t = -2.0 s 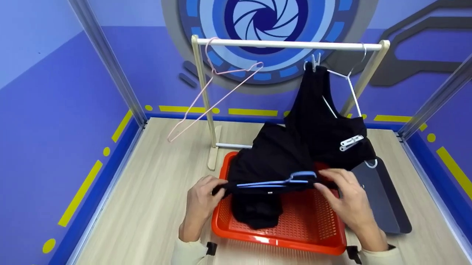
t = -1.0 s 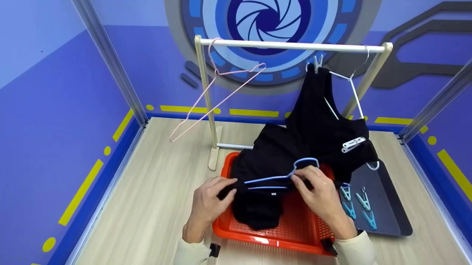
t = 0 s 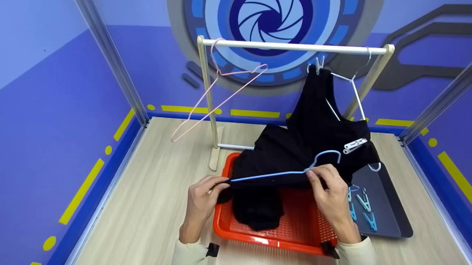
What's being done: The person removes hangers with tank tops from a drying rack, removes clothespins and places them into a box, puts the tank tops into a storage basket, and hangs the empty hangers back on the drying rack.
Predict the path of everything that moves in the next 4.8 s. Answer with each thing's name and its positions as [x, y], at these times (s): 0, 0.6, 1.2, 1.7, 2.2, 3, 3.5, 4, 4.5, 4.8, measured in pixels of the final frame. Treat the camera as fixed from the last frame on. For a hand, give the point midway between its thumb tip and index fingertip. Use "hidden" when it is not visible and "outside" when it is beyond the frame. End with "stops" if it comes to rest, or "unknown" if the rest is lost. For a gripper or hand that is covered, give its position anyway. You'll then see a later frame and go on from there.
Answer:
blue wire hanger: [299, 177] [306, 171] [300, 174] [287, 182] [278, 186] [275, 184] [268, 182] [255, 180] [248, 172] [245, 163]
black tank top: [273, 162] [274, 162] [273, 169] [272, 170] stops
left hand: [232, 184] [230, 185] [236, 185] [244, 183] [248, 186] [243, 184] [237, 183] [225, 181] [216, 181] [216, 181]
right hand: [309, 175] [320, 172] [312, 176] [295, 182] [282, 186] [307, 188] [318, 182] [330, 179] [334, 178] [316, 186]

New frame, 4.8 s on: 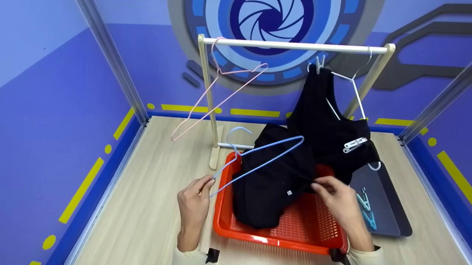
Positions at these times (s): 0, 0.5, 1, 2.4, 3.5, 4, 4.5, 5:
blue wire hanger: [246, 162] [237, 153] [230, 151] stops
black tank top: [273, 172] [273, 173] [273, 174] [270, 174] [271, 173] [267, 183] stops
right hand: [316, 186] [294, 200] [294, 197] [279, 160] [284, 143] [269, 181] [263, 197] [267, 155]

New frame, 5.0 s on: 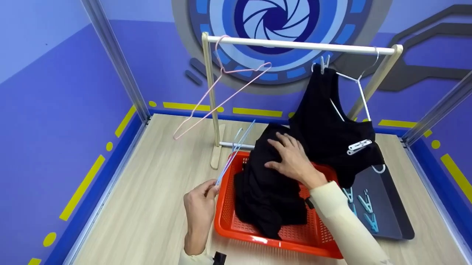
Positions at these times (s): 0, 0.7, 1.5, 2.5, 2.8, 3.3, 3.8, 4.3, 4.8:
black tank top: [270, 184] [271, 182] [269, 186] [271, 188] [271, 188] [269, 194] [266, 195] [267, 197] [270, 197]
right hand: [270, 155] [276, 152] [270, 191] [270, 160] [276, 157] [274, 177] [270, 200] [271, 208] [273, 236]

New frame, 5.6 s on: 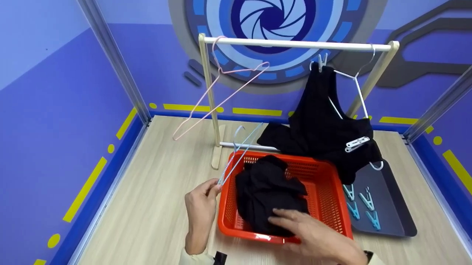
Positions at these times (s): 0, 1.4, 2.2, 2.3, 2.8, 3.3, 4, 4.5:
blue wire hanger: [238, 152] [239, 123] [238, 101] [237, 98] [236, 91] [233, 77] [236, 77] [240, 75]
left hand: [223, 184] [224, 155] [222, 131] [223, 128] [222, 120] [220, 110] [225, 105] [229, 104]
right hand: [277, 236] [373, 140] [379, 137] [381, 137] [378, 143] [369, 172] [342, 199] [344, 200]

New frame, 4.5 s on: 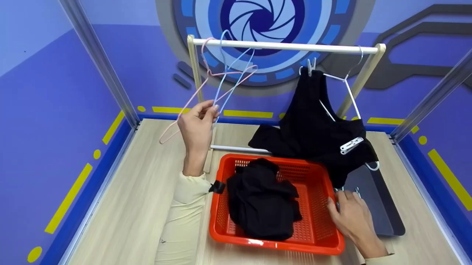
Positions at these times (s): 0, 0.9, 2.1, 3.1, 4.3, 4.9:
blue wire hanger: [230, 77] [237, 79] [241, 86] [238, 90] stops
black tank top pinned to white hanger: [320, 129] [320, 129] [320, 129] [320, 129] [314, 125] [307, 126]
left hand: [219, 107] [227, 106] [226, 107] [337, 138] [341, 149] [324, 161]

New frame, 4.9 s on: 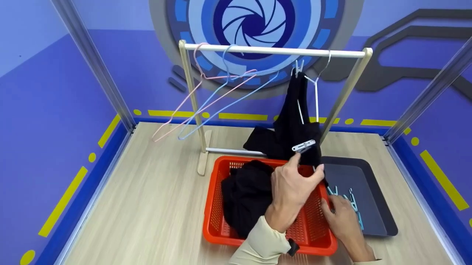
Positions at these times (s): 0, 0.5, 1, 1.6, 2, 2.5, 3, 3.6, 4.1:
black tank top pinned to white hanger: [298, 128] [294, 127] [289, 126] [280, 130] [275, 128] [267, 131] [263, 144] [266, 163] [267, 166]
left hand: [314, 162] [306, 162] [296, 152] [263, 140] [248, 133] [236, 139] [223, 159] [217, 182] [217, 186]

